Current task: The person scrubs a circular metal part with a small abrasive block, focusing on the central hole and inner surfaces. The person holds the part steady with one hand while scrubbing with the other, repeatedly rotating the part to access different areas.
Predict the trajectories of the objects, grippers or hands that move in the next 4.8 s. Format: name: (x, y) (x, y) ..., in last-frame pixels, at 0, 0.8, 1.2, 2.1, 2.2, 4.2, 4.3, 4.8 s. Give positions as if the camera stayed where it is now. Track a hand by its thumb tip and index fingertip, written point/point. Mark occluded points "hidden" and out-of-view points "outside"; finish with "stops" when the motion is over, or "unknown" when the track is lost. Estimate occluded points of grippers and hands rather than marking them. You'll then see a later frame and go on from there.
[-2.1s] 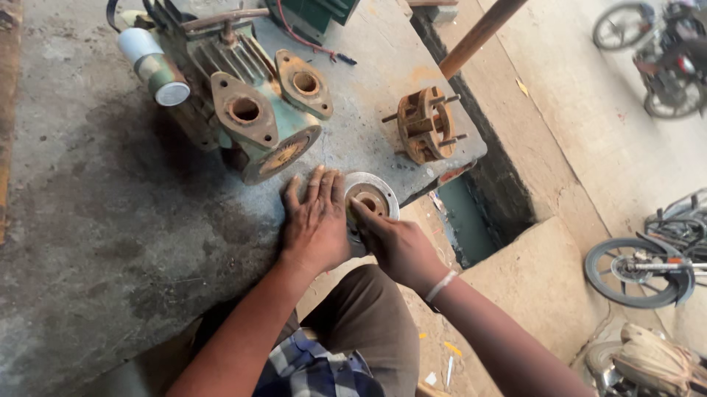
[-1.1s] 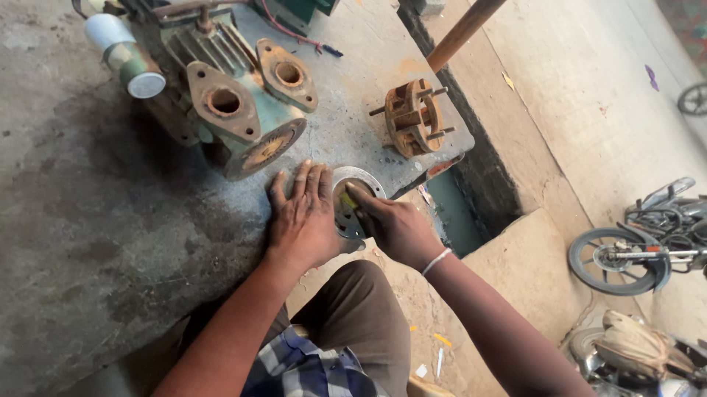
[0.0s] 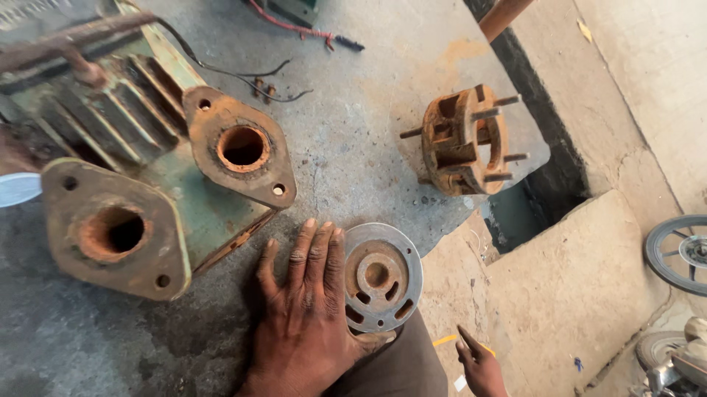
round slotted metal plate: (374, 276) (371, 273) (373, 270) (376, 272) (374, 269) (313, 262) (318, 263) (342, 281)
flat metal scraper with yellow abrasive tip: (468, 353) (482, 352) (476, 361) (472, 348) (471, 350) (442, 342) (442, 339) (426, 352)
left hand: (393, 333)/(332, 232) (402, 330)/(334, 231) (402, 306)/(350, 222) (405, 302)/(348, 221) (407, 309)/(348, 224) (345, 294)/(293, 215) (350, 301)/(295, 217) (363, 332)/(313, 233)
right hand: (455, 341)/(460, 324) (417, 321)/(407, 294) (415, 319)/(400, 291) (411, 315)/(394, 283) (410, 307)/(395, 272) (433, 337)/(437, 318) (430, 346)/(438, 313) (405, 356)/(399, 316)

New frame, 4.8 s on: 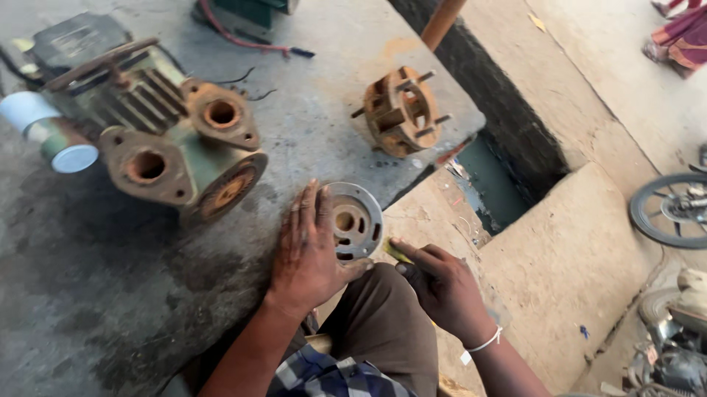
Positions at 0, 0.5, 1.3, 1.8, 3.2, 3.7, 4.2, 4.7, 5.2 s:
flat metal scraper with yellow abrasive tip: (415, 268) (423, 265) (426, 256) (431, 256) (427, 273) (417, 262) (428, 271) (426, 262) (428, 269)
right hand: (400, 274)/(392, 244) (382, 263)/(366, 241) (374, 257)/(351, 235) (368, 254)/(350, 234) (367, 259)/(343, 235) (362, 264)/(341, 245) (375, 269)/(354, 246) (368, 262)/(347, 240) (367, 267)/(342, 243)

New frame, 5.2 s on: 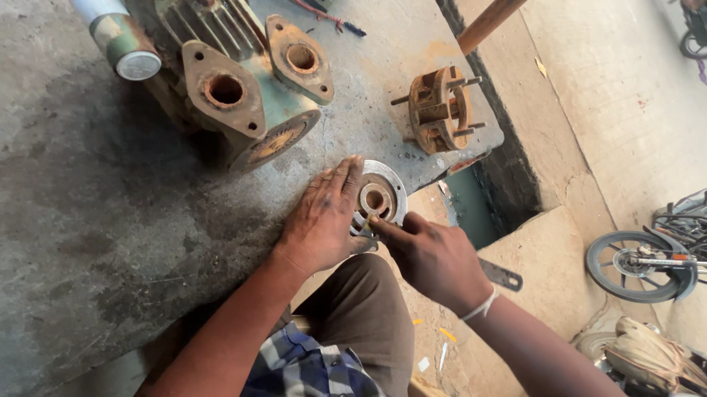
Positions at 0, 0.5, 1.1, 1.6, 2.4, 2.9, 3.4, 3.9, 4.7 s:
round slotted metal plate: (372, 198) (372, 197) (379, 196) (377, 194) (371, 191) (366, 198) (363, 189) stops
flat metal scraper with yellow abrasive tip: (444, 253) (443, 250) (436, 234) (459, 287) (434, 301) (442, 258) (450, 236) (458, 232) (456, 227)
left hand: (365, 238)/(353, 155) (369, 240)/(352, 154) (368, 238)/(359, 154) (377, 247)/(356, 150) (384, 242)/(354, 149) (389, 246)/(360, 146) (390, 225)/(348, 146) (384, 227)/(346, 145) (382, 227)/(346, 146)
right hand: (384, 242)/(364, 215) (387, 240)/(366, 212) (384, 226)/(368, 202) (445, 287)/(456, 269) (431, 295)/(430, 287) (429, 257)/(427, 240) (394, 213)/(390, 204) (397, 204)/(389, 193) (397, 199)/(388, 186)

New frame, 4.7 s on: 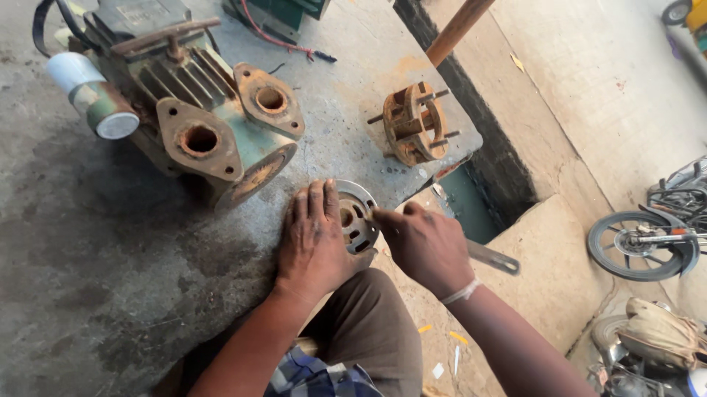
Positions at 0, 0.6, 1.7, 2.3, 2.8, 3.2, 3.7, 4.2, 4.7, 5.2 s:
flat metal scraper with yellow abrasive tip: (443, 240) (440, 237) (436, 253) (459, 267) (433, 250) (428, 238) (423, 240) (426, 238) (422, 231) (435, 277)
left hand: (371, 250)/(324, 177) (373, 250)/(321, 177) (373, 245)/(319, 178) (369, 261)/(330, 177) (373, 253)/(325, 176) (370, 249)/(324, 177) (367, 250)/(322, 176) (367, 251)/(324, 179) (367, 258)/(324, 174) (377, 268)/(317, 196)
right hand: (381, 221)/(371, 209) (383, 222)/(372, 211) (381, 222)/(373, 211) (400, 248)/(393, 235) (375, 237)/(368, 222) (373, 227)/(366, 214) (373, 229)/(365, 218) (365, 226)/(361, 217) (372, 222)/(362, 207) (425, 270)/(430, 258)

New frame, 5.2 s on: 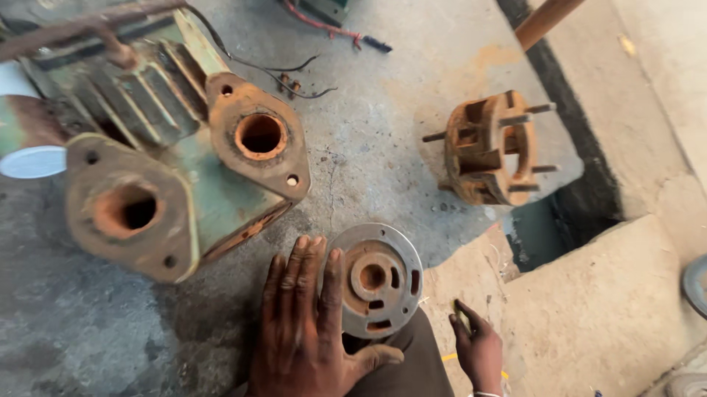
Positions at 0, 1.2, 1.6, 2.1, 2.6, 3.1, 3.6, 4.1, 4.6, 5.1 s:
round slotted metal plate: (371, 279) (370, 264) stops
flat metal scraper with yellow abrasive tip: (466, 324) (482, 337) (508, 352) (515, 337) (508, 321) (507, 312) (495, 307) (495, 339) (482, 331) (488, 314)
left hand: (396, 357)/(330, 249) (397, 316)/(361, 207) (389, 310)/(360, 208) (388, 316)/(367, 208) (385, 316)/(368, 209) stops
right hand: (455, 313)/(464, 299) (415, 300)/(411, 276) (413, 297)/(405, 274) (415, 283)/(403, 262) (413, 278)/(402, 258) (402, 274)/(393, 254) (411, 279)/(399, 260) (420, 303)/(411, 280) (401, 281)/(395, 257) (398, 277)/(388, 256)

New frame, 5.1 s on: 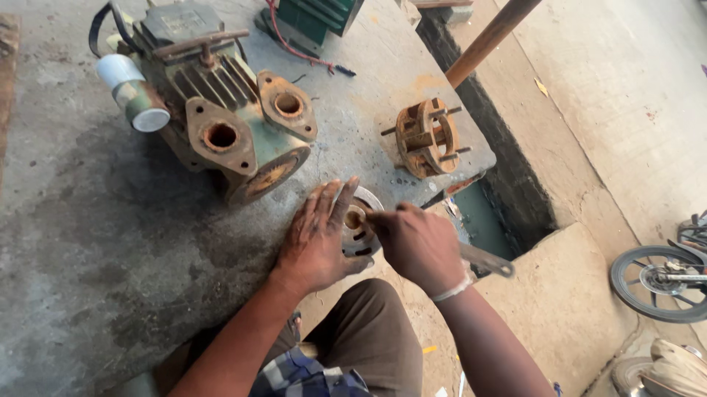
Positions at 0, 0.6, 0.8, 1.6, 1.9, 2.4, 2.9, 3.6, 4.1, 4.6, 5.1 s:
flat metal scraper with yellow abrasive tip: (437, 244) (438, 234) (428, 236) (453, 272) (440, 271) (418, 257) (419, 255) (416, 255) (433, 267) (427, 255) (416, 245)
left hand: (368, 263)/(350, 176) (365, 266)/(348, 177) (366, 267)/(348, 176) (368, 273)/(338, 181) (367, 272)/(335, 185) (367, 266)/(329, 190) (367, 259)/(323, 189) (356, 251)/(321, 194) (371, 265)/(321, 181) (369, 253)/(322, 177) (368, 254)/(320, 180)
right hand: (372, 225)/(364, 214) (374, 227)/(368, 216) (370, 228)/(362, 216) (402, 255)/(392, 237) (377, 253)/(368, 237) (366, 251)/(354, 230) (364, 243)/(353, 227) (363, 243)/(356, 225) (374, 247)/(368, 233) (363, 238)/(356, 224) (363, 237)/(356, 220)

